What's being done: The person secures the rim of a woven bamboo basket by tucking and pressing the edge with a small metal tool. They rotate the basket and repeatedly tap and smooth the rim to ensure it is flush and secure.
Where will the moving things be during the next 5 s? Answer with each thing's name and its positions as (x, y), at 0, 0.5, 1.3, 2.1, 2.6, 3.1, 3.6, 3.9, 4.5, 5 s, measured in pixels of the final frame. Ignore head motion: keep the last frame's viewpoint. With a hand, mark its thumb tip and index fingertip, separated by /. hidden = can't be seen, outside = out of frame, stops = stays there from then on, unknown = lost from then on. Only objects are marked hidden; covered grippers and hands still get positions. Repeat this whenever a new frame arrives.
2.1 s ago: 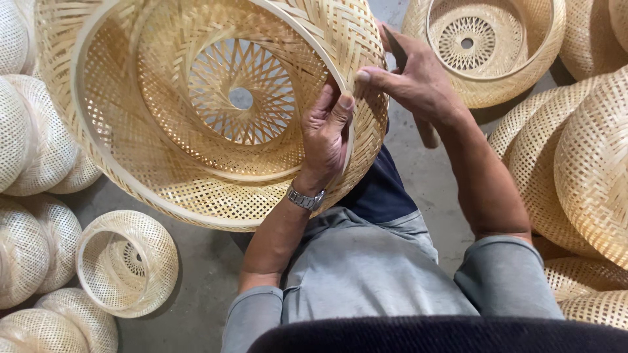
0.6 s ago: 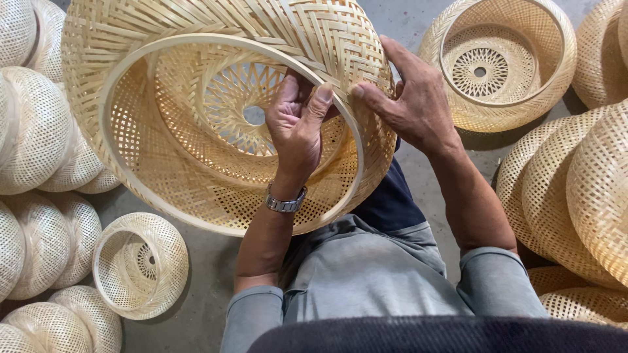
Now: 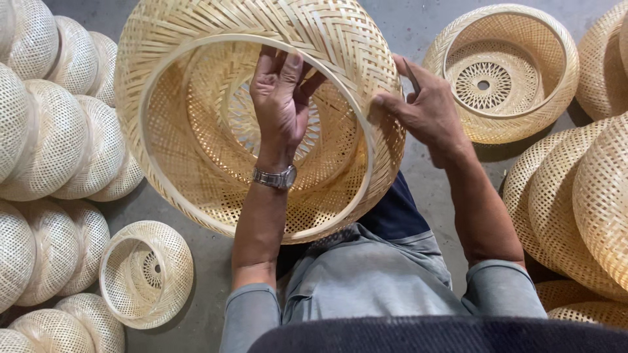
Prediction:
large woven bamboo basket: (260, 106) (260, 106) (268, 107) (191, 126) (176, 126) (183, 127) (177, 120) (183, 122) (191, 153) (278, 140)
knife with wooden handle: hidden hidden hidden hidden (383, 130) (398, 149) hidden hidden hidden hidden
left hand: (292, 54)/(286, 30) (303, 63)/(296, 32) (281, 65)/(276, 41) (197, 79)/(181, 65) (160, 89)/(139, 78) (137, 108)/(122, 99) (148, 106)/(129, 93) (163, 100)/(156, 95) (243, 109)/(242, 98) (363, 115)/(365, 108)
right hand: (375, 98)/(388, 56) (380, 59)/(403, 10) (376, 101)/(395, 35) (309, 82)/(316, 40) (358, 101)/(350, 97) (369, 129)/(363, 128) (291, 63)/(291, 13) (283, 78)/(273, 8) (322, 176)/(331, 123) (377, 207)/(391, 185)

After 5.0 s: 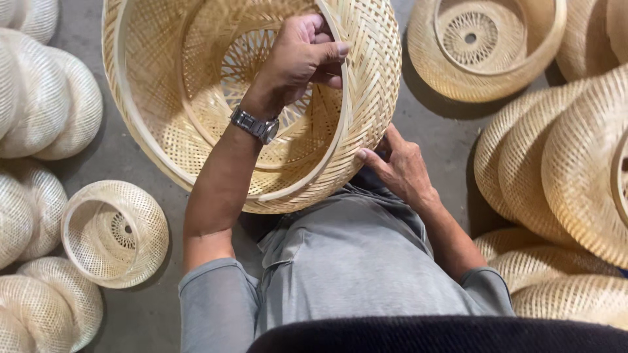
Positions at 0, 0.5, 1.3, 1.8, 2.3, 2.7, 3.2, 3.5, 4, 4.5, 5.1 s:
large woven bamboo basket: (251, 71) (276, 88) (269, 91) (272, 91) (272, 83) (272, 84) (270, 85) (270, 85) (273, 87) stops
knife with wooden handle: hidden hidden (410, 165) (413, 169) (421, 155) (404, 165) (400, 163) stops
left hand: (348, 40)/(351, 33) (371, 74)/(360, 76) (344, 169)/(345, 137) (341, 165)/(347, 116) (338, 166)/(343, 111) (343, 170)/(342, 111) (347, 177)/(338, 118) (356, 172)/(341, 112) (336, 170)/(344, 110) (339, 179)/(343, 118) (344, 172)/(344, 113)
right hand: (359, 150)/(374, 128) (392, 157)/(413, 127) (361, 178)/(369, 137) (360, 190)/(363, 150) (393, 173)/(415, 124) (384, 146)/(420, 105) (378, 142)/(423, 104) (377, 144)/(424, 103) (380, 143)/(427, 104) (381, 143)/(429, 104) (363, 172)/(430, 114)

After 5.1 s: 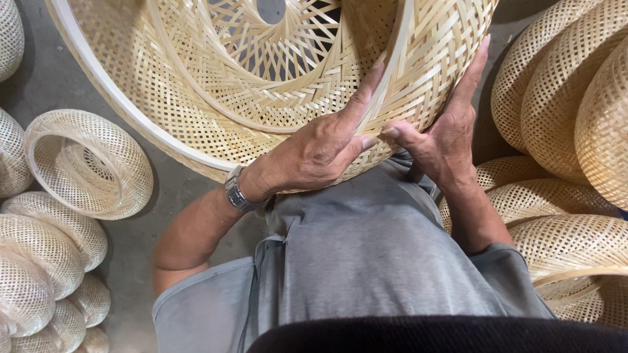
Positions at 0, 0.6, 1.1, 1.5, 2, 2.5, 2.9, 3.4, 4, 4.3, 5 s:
large woven bamboo basket: (269, 24) (270, 21) (265, 16) (265, 17) (267, 9) (261, 14) (251, 13) (254, 9) stops
knife with wooden handle: (434, 127) (437, 127) (437, 127) (449, 124) (443, 123) (462, 122) (455, 120) (476, 105) (494, 61) (503, 43) (497, 42)
left hand: (366, 142)/(372, 62) (366, 134)/(382, 55) (364, 136)/(374, 69) (375, 139)/(385, 56) (397, 117)/(388, 29) (394, 124)/(393, 63) (398, 123)/(389, 35) (404, 126)/(390, 37) (399, 123)/(388, 34) (396, 124)/(386, 36) (408, 126)/(386, 35)
right hand: (388, 139)/(486, 61) (384, 129)/(489, 56) (380, 132)/(490, 54) (398, 99)/(494, 31) (415, 100)/(492, 39) (412, 86)/(479, 24) (411, 90)/(482, 28) (491, 65)/outside outside outside outside

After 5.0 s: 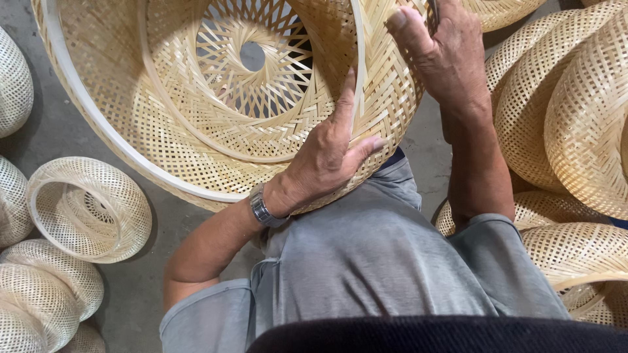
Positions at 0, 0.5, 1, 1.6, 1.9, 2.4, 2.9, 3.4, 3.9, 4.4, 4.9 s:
large woven bamboo basket: (235, 55) (233, 57) (231, 59) (232, 60) (227, 62) (224, 65) (225, 68) (221, 70) stops
knife with wooden handle: (442, 69) (440, 67) (443, 70) (447, 74) (518, 67) (464, 120) (431, 71) (424, 64) (430, 61) (418, 59) (422, 64)
left hand: (378, 143)/(348, 69) (374, 120)/(366, 105) (372, 121)/(373, 109) (371, 120)/(368, 110) (368, 121)/(367, 111) (365, 121)/(369, 106) (366, 123)/(360, 115) (365, 122)/(360, 112) (367, 124)/(358, 113) (365, 129)/(368, 106) (355, 125)/(355, 116)
right hand: (400, 19)/outside (400, 27)/(410, 8) (427, 22)/(439, 9) (389, 99)/(379, 69) (494, 27)/(478, 22) (460, 94)/(444, 99) (383, 102)/(373, 81) (382, 97)/(370, 79) (385, 96)/(375, 76) (375, 95)/(377, 71) (375, 76)/(365, 78)

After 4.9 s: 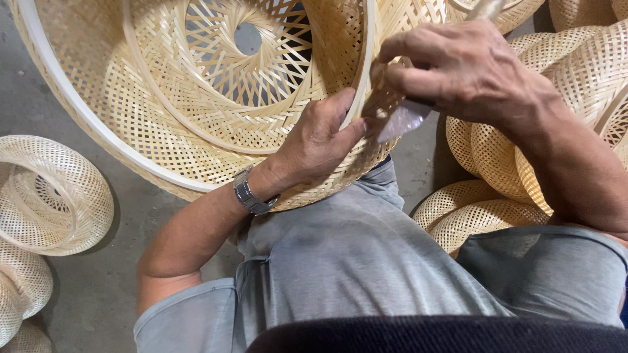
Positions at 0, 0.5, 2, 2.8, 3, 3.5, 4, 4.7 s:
knife with wooden handle: (442, 64) (445, 67) (442, 80) (439, 80) (446, 90) (443, 107) (442, 90) (438, 79)
left hand: (365, 121)/(364, 113) (368, 123)/(364, 116) (370, 126)/(353, 123) (370, 127)/(356, 121) (370, 126)/(365, 120) (367, 127)/(364, 115) (371, 126)/(371, 108) (363, 130)/(350, 126)
right hand: (391, 73)/(383, 73) (401, 85)/(391, 82) (401, 88)/(382, 82) (386, 100)/(389, 90) (389, 98)/(391, 79) (397, 131)/(385, 83) (386, 87)/(457, 3) (389, 65)/(431, 9)

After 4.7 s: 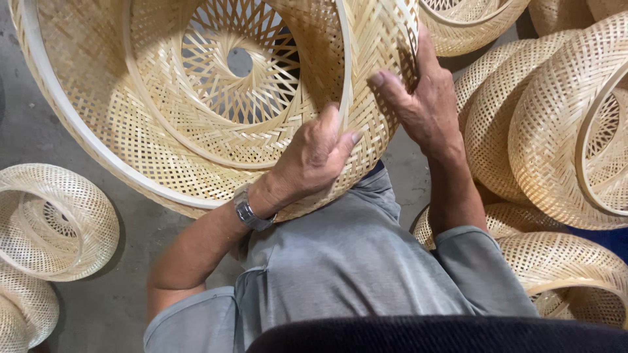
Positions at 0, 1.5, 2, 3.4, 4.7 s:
large woven bamboo basket: (218, 61) (223, 43) (220, 46) (228, 55) outside
knife with wooden handle: (422, 83) (442, 53) (431, 40) hidden hidden
left hand: (353, 135)/(340, 132) (366, 143)/(348, 127) (366, 145)/(351, 124) (359, 127)/(349, 130) outside
right hand: (374, 72)/(411, 18) (414, 13)/outside (395, 18)/outside (402, 25)/outside (388, 4)/outside

